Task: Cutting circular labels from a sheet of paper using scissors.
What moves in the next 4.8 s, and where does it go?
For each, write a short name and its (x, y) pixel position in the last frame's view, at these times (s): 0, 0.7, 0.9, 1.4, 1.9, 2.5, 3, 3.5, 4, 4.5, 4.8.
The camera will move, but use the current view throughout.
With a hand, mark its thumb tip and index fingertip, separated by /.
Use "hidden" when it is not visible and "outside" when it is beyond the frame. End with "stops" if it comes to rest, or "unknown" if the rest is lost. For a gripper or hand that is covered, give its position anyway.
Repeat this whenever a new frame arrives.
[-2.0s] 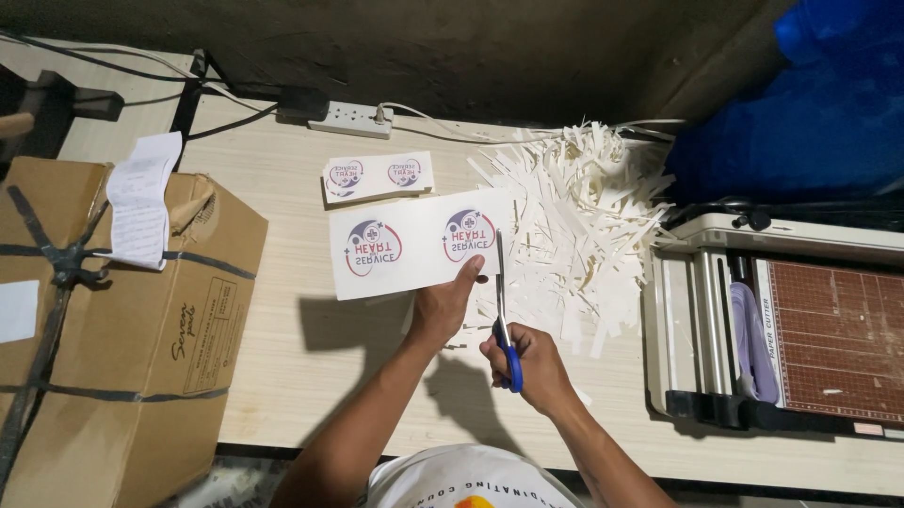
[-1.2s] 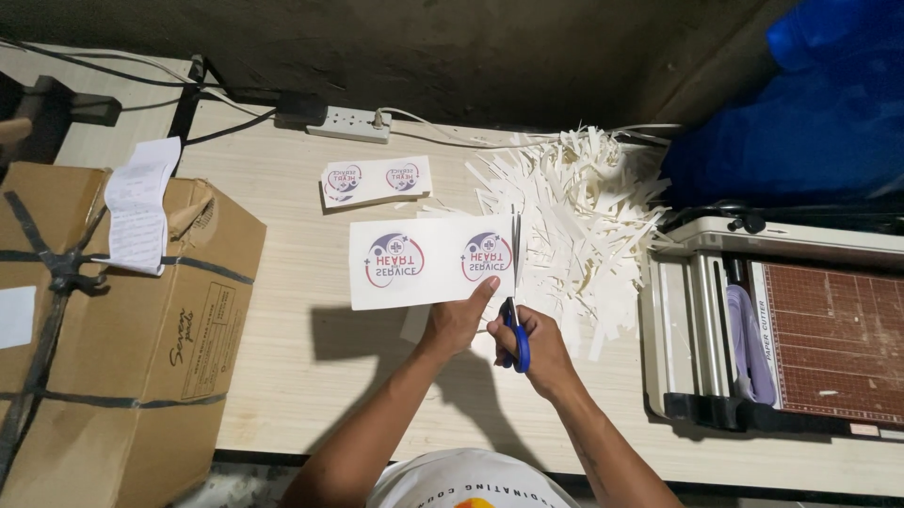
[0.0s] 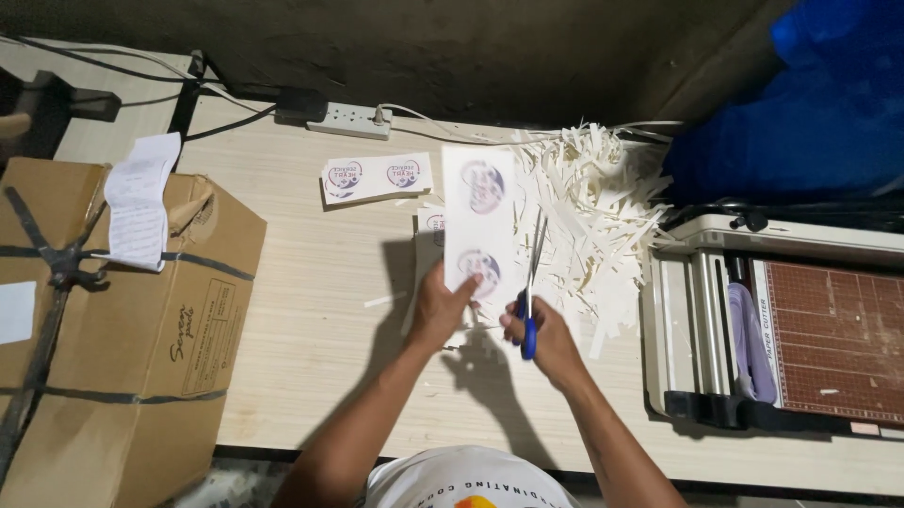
blue-handled scissors: (530, 289) (497, 323) (499, 323) (503, 324) (506, 316) (508, 312) (516, 299) (516, 298) (527, 277) (524, 274) (524, 267)
white sheet with two round labels: (479, 226) (461, 210) (462, 210) (461, 212) (472, 223) (475, 225) (485, 239) (486, 239) (493, 250) stops
left hand: (479, 278)/(471, 264) (470, 258)/(465, 242) (472, 259)/(466, 243) (472, 258)/(468, 242) (477, 275)/(476, 259) (479, 277)/(475, 258) (487, 292)/(485, 272) (486, 293)/(482, 271) (494, 306)/(490, 291) stops
right hand: (502, 316)/(513, 319) (477, 356)/(483, 356) (479, 355)/(484, 357) (483, 353)/(491, 361) (484, 343)/(491, 351) (485, 338)/(494, 349) (490, 323)/(493, 329) (491, 319)/(497, 333) (500, 298)/(498, 303) (497, 292)/(497, 302) (500, 286)/(495, 286)

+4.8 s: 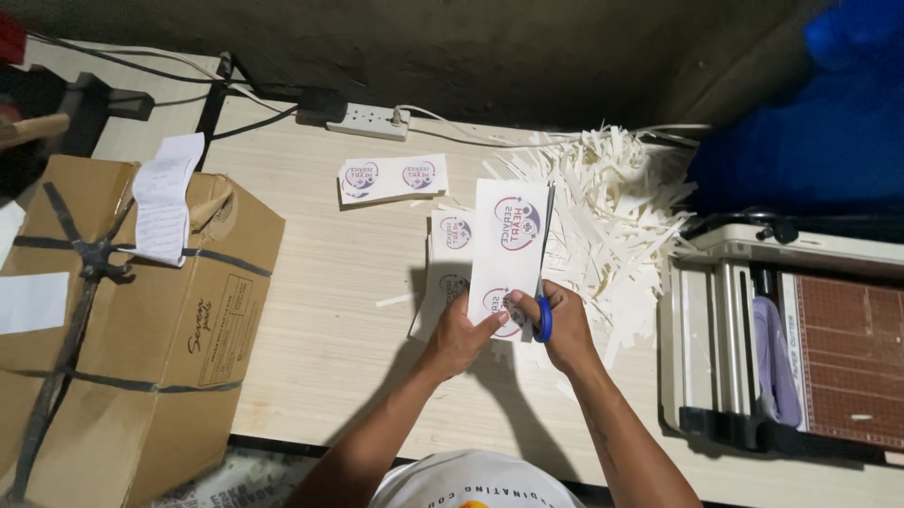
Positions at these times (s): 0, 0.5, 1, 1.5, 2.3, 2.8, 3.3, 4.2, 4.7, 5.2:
blue-handled scissors: (540, 274) (541, 273) (540, 273) (602, 236) (590, 272) (538, 331) (531, 325) (540, 310) (541, 309) (589, 285)
white sheet with two round labels: (508, 261) (508, 262) (510, 267) (521, 308) (479, 279) (441, 251) (450, 253) (467, 267) (467, 265) (483, 257)
left hand: (507, 314)/(498, 296) (505, 313)/(499, 296) (505, 318)/(496, 300) (493, 354)/(491, 321) (507, 319)/(505, 295) (506, 259)/(502, 250) (514, 263)/(511, 256) (524, 284)/(521, 274) (525, 283)/(519, 275) (514, 316)/(512, 296)
right hand: (514, 292)/(510, 292) (512, 293)/(513, 299) (512, 293)/(512, 302) (572, 255)/(572, 254) (557, 294)/(562, 301) (512, 365)/(518, 354) (505, 357)/(512, 359) (511, 337)/(517, 345) (513, 334)/(520, 345) (552, 307)/(549, 305)

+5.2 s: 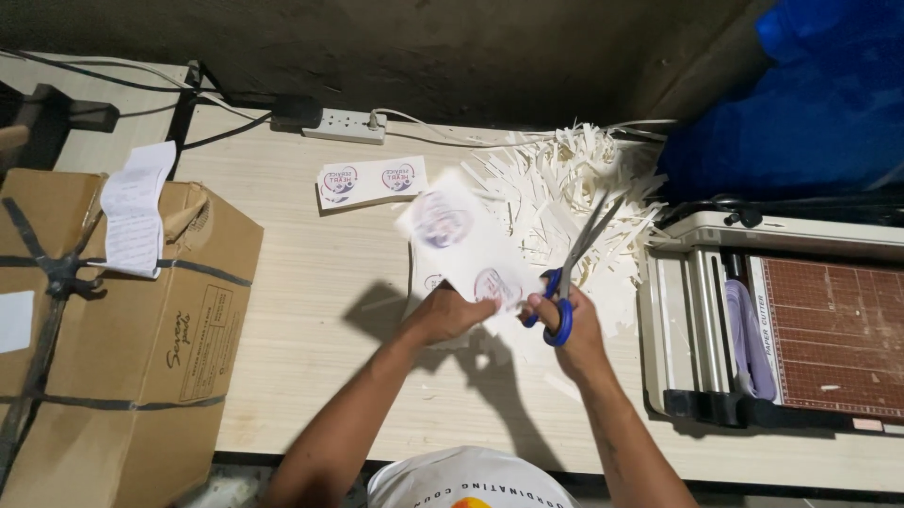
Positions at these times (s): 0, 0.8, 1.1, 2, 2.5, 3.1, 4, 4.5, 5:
blue-handled scissors: (568, 271) (514, 309) (501, 315) (504, 308) (509, 298) (515, 290) (523, 275) (534, 261) (534, 263)
white sheet with two round labels: (463, 250) (463, 191) (470, 187) (481, 193) (488, 204) (492, 213) (499, 224) (505, 240) (506, 242)
left hand: (497, 305)/(494, 286) (474, 251)/(464, 238) (479, 247)/(470, 228) (484, 252)/(474, 236) (492, 263)/(480, 247) (493, 274)/(483, 255) (498, 282)/(492, 268) (504, 296)/(500, 278) (506, 298)/(501, 278)
right hand: (533, 294)/(531, 293) (491, 339)/(496, 334) (478, 350)/(484, 348) (480, 339)/(489, 349) (485, 326)/(492, 334) (489, 319)/(497, 327) (495, 303)/(503, 314) (507, 281)/(502, 277) (504, 283)/(505, 288)

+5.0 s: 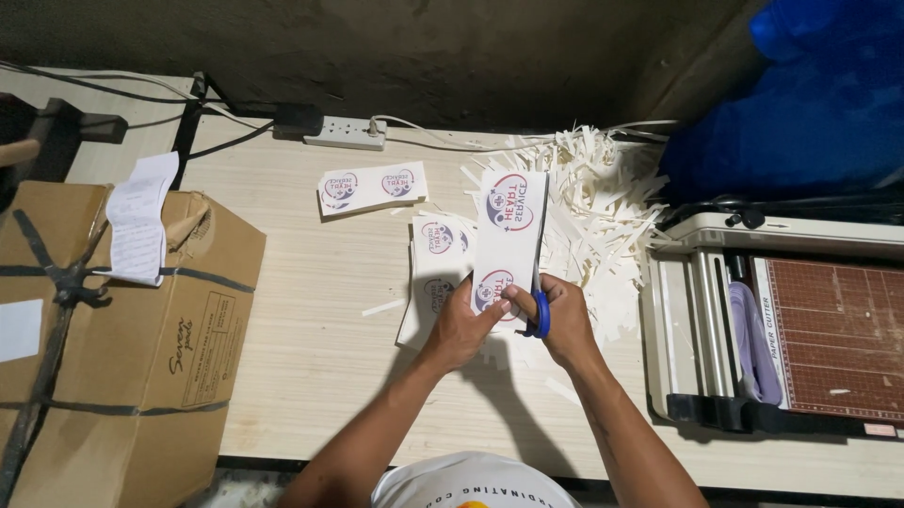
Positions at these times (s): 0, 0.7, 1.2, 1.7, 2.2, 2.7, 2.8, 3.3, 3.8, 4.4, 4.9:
blue-handled scissors: (537, 268) (535, 306) (520, 292) (521, 316) (523, 318) (521, 318) (520, 317) (539, 290) (540, 279) (501, 314) (504, 309)
white sheet with two round labels: (508, 247) (464, 306) (388, 206) (377, 175) stops
white sheet with two round labels: (438, 267) (438, 267) (438, 267) (438, 267) (438, 267) (434, 264) (432, 263) (451, 274) (450, 289) (419, 253) (426, 253)
left hand: (509, 303)/(504, 283) (433, 287)/(436, 276) (360, 228)/(364, 224) (349, 190)/(344, 190) (444, 265)/(413, 247) (424, 269)/(407, 257) (420, 266)/(407, 257) (451, 295)/(443, 284) (489, 312)/(487, 301) (466, 259)/(460, 252) (473, 259)/(469, 253)
right hand: (507, 288)/(508, 293) (515, 345)/(528, 349) (503, 327)/(514, 333) (508, 343)/(518, 347) (504, 345)/(522, 352) (504, 345)/(521, 352) (503, 346)/(521, 353) (512, 312)/(509, 317) (509, 307)/(516, 303) (478, 351)/(486, 344) (481, 343)/(487, 339)

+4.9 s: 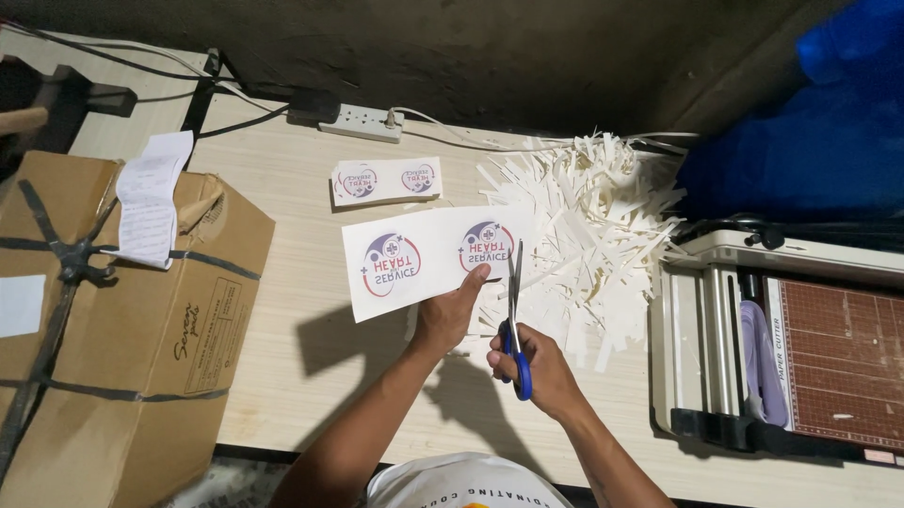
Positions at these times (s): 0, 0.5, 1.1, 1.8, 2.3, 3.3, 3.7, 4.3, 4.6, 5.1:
blue-handled scissors: (513, 320) (516, 317) (526, 310) (538, 307) (569, 291) (510, 324) (512, 322) (516, 318) (521, 311) (522, 309)
white sheet with two round labels: (438, 258) (440, 257) (456, 266) (469, 265) (497, 271) (479, 197) (480, 197) (488, 206) (495, 216) (493, 219)
left hand: (487, 269)/(481, 261) (489, 268)/(483, 262) (500, 280)/(498, 276) (511, 283)/(511, 274) (496, 316)/(502, 307) (488, 257)/(482, 246) (489, 257)/(482, 247) (496, 266)/(492, 259) (499, 275)/(491, 273) (501, 277)/(496, 271)
right hand: (488, 354)/(494, 349) (491, 347)/(499, 355) (499, 340)/(507, 347) (512, 333)/(519, 346) (535, 322)/(541, 320) (489, 360)/(494, 358) (495, 356)/(496, 360) (492, 350)/(500, 357) (495, 342)/(501, 347) (496, 337)/(506, 349)

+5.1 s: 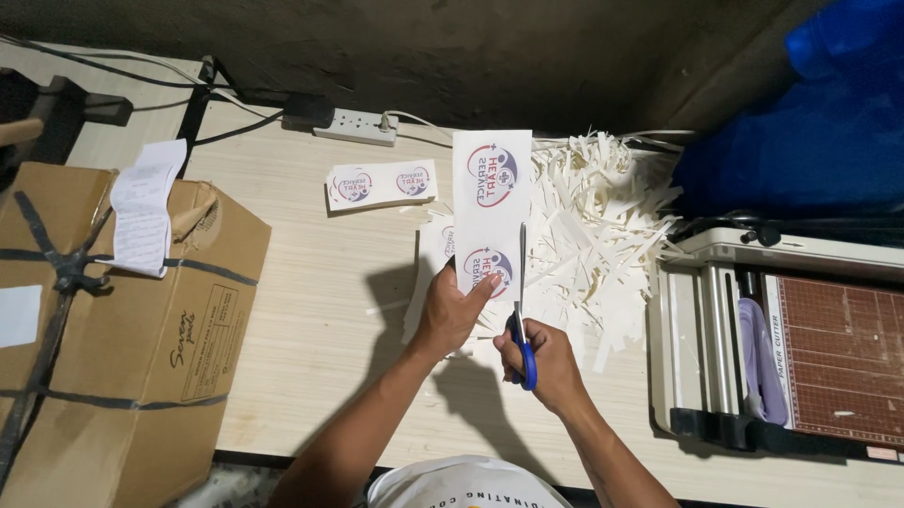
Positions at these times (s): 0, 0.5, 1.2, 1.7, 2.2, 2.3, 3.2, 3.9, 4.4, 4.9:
blue-handled scissors: (520, 309) (531, 298) (534, 293) (546, 277) (547, 276) (547, 276) (617, 238) (618, 272) (614, 276) (574, 285)
white sheet with two round labels: (490, 219) (504, 236) (505, 236) (516, 253) (518, 257) (518, 257) (521, 298) (524, 266) (517, 273) (476, 300)
left hand: (498, 277)/(493, 271) (505, 294)/(498, 287) (508, 294)/(503, 287) (519, 306)/(512, 300) (514, 313)/(508, 301) (515, 313)/(510, 299) (489, 341)/(490, 315) (467, 326)/(470, 294) (542, 486)/(547, 488) (530, 334)/(526, 305)
right hand: (494, 337)/(504, 349) (505, 325)/(508, 330) (506, 318)/(515, 334) (517, 301)/(516, 302) (519, 297)/(515, 295) (519, 295)/(516, 298) (580, 261)/(582, 258) (582, 293)/(588, 300) (577, 300)/(585, 310) (544, 312)/(541, 306)

